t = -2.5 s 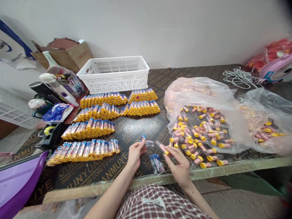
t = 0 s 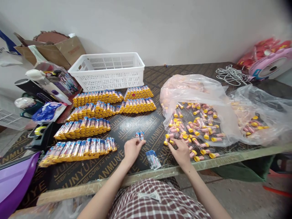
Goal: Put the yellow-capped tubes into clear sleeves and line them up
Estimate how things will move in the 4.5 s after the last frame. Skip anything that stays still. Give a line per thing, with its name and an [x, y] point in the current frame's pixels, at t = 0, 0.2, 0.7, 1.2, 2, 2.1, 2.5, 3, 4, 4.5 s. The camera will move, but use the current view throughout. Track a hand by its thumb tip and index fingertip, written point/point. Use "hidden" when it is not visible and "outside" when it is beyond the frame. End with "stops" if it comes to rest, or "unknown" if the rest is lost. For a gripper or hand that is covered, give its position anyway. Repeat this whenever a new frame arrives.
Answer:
yellow-capped pink tube: hidden [168, 141] [168, 142] [159, 142] [150, 149] [151, 151] [154, 157] [154, 156] [135, 137] [134, 137]
clear sleeve with blue top: hidden hidden [153, 158] [145, 140] [147, 143] [149, 146] [153, 152] [154, 152] [135, 135] [135, 135]
left hand: [146, 142]/[141, 147] [150, 155]/[148, 156] [149, 153]/[147, 154] [143, 137]/[143, 139] [147, 140]/[146, 138] [150, 143]/[150, 143] [157, 152]/[157, 152] [156, 152]/[157, 152] [149, 149]/[145, 147] [148, 156]/[149, 156]
right hand: [169, 142]/[168, 140] [164, 141]/[167, 138] [168, 144]/[166, 140] [165, 149]/[163, 142] [158, 155]/[153, 146] [159, 156]/[155, 142] [159, 163]/[156, 141] [159, 163]/[157, 140] [165, 139]/[164, 131] [163, 139]/[164, 137]

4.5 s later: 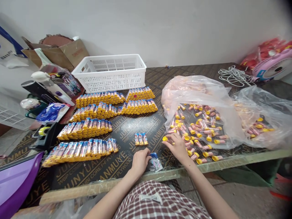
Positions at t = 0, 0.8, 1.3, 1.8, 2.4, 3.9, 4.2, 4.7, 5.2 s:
yellow-capped pink tube: [168, 140] [157, 146] [150, 150] [148, 155] [152, 160] [150, 156] [143, 145] [131, 136] [130, 138]
clear sleeve with blue top: [153, 158] [144, 142] [145, 143] [147, 147] [153, 153] [152, 152] [144, 141] [132, 134] [132, 136]
left hand: [149, 157]/[151, 158] [143, 139]/[143, 140] [142, 138]/[141, 141] [155, 149]/[152, 144] [157, 150]/[159, 152] [159, 152]/[158, 154] [149, 143]/[145, 143] [144, 142]/[141, 143] [149, 155]/[150, 157]
right hand: [164, 141]/[165, 138] [165, 151]/[162, 146] [161, 156]/[156, 149] [159, 158]/[158, 141] [160, 165]/[155, 142] [158, 163]/[158, 141] [158, 158]/[163, 136] [171, 142]/[174, 137] [174, 144]/[172, 139]

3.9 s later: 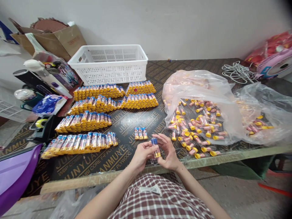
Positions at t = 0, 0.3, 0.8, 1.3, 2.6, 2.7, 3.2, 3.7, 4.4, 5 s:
yellow-capped pink tube: [156, 151] [146, 139] [132, 129] [131, 132] stops
yellow-capped pink tube: hidden hidden hidden [173, 138] [155, 142] [152, 142] [154, 148] [156, 153] [146, 141] [128, 133]
clear sleeve with blue top: [155, 147] [145, 135] [132, 128] stops
clear sleeve with blue top: hidden hidden hidden [152, 154] [147, 136] [147, 136] [153, 143] [155, 148] [144, 136] [129, 131]
left hand: [159, 147]/[158, 148] [149, 137]/[145, 137] [144, 137]/[141, 138] [149, 149]/[149, 151] [143, 132]/[144, 135] [145, 133]/[145, 133] [155, 143]/[156, 144] [158, 148]/[159, 148] [148, 137]/[146, 138] [146, 142]/[142, 143]
right hand: [158, 157]/[159, 135] [158, 152]/[164, 131] [171, 137]/[174, 132] [173, 139]/[172, 134] [161, 148]/[158, 143] [160, 148]/[156, 143] [160, 153]/[160, 134] [159, 159]/[158, 137] [158, 154]/[162, 132] [163, 153]/[162, 145]

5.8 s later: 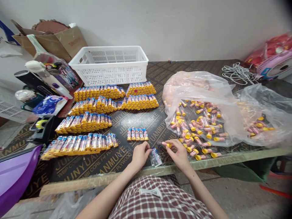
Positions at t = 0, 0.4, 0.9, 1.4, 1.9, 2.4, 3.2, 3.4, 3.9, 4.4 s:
yellow-capped pink tube: [141, 134] [141, 134] [141, 134] [141, 134] [141, 134] [141, 134] [144, 133] [150, 130] stops
yellow-capped pink tube: [137, 134] [137, 134] [137, 134] [137, 134] [137, 134] [137, 134] [141, 133] [147, 131] stops
yellow-capped pink tube: [133, 134] [133, 134] [133, 134] [133, 134] [133, 134] [133, 134] [136, 133] [143, 132] stops
yellow-capped pink tube: [129, 135] [129, 135] [129, 135] [129, 135] [129, 135] [129, 135] [133, 133] [139, 132] stops
yellow-capped pink tube: [166, 144] [163, 141] [156, 144] [156, 149] [157, 154] [158, 155] [129, 133] [136, 132] stops
clear sleeve with blue top: [141, 132] [141, 132] [141, 132] [141, 132] [141, 132] [141, 132] [144, 130] [150, 128] stops
clear sleeve with blue top: [137, 132] [137, 132] [137, 132] [137, 132] [137, 132] [137, 132] [140, 131] [146, 129] stops
clear sleeve with blue top: [133, 132] [133, 132] [133, 132] [133, 132] [133, 132] [133, 132] [137, 131] [142, 129] stops
clear sleeve with blue top: [129, 133] [129, 133] [129, 133] [129, 133] [129, 133] [129, 133] [133, 131] [139, 129] stops
clear sleeve with blue top: [153, 155] [148, 136] [148, 138] [154, 144] [156, 149] [156, 149] [129, 130] [135, 129] stops
sleeved yellow-capped tube: [146, 134] [146, 134] [146, 134] [146, 134] [146, 134] [146, 134] [148, 131] [154, 129] stops
left hand: [151, 150]/[150, 150] [146, 135]/[145, 137] [144, 133]/[144, 136] [157, 145]/[157, 144] [159, 149]/[159, 150] [159, 149]/[160, 151] [132, 132]/[129, 128] [137, 130]/[134, 128] [149, 146]/[147, 147] [150, 150]/[150, 154]
right hand: [167, 146]/[165, 143] [167, 148]/[166, 141] [162, 151]/[158, 145] [160, 153]/[160, 137] [160, 160]/[159, 139] [160, 160]/[160, 138] [150, 137]/[147, 131] [154, 135]/[151, 129] [177, 128]/[177, 121] [174, 131]/[170, 128]

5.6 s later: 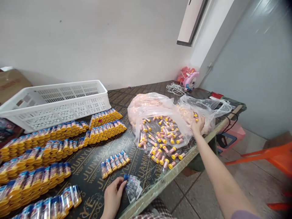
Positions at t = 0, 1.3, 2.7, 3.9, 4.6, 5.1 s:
yellow-capped pink tube: [196, 119] [125, 167] [119, 187] [98, 172] [96, 173] [96, 173]
yellow-capped pink tube: hidden hidden hidden hidden [139, 137] [133, 165]
clear sleeve with blue top: [131, 181] [109, 169] [119, 182] [97, 168] stops
left hand: [127, 180]/[125, 184] [107, 165]/[108, 169] [123, 178]/[124, 178] [101, 164]/[98, 165] [123, 180]/[124, 182] [124, 182]/[125, 181]
right hand: [192, 117]/[194, 113] [133, 170]/[131, 165] [130, 190]/[121, 167] [142, 153]/[140, 148] [140, 143]/[135, 139] [133, 165]/[131, 164]

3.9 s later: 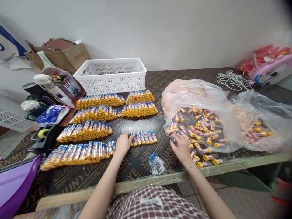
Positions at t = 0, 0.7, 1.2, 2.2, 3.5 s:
yellow-capped pink tube: hidden [172, 124] [163, 147] [161, 145] [157, 158]
clear sleeve with blue top: hidden [153, 159] [154, 159] [145, 141] [155, 153]
left hand: [134, 135]/[131, 135] [150, 155]/[150, 157] [150, 157]/[151, 157] [146, 143]/[142, 141] [160, 157]/[160, 155]
right hand: [172, 140]/[171, 135] [172, 130]/[167, 125] [163, 148]/[160, 146] [166, 152]/[163, 146] [161, 162]/[156, 142]

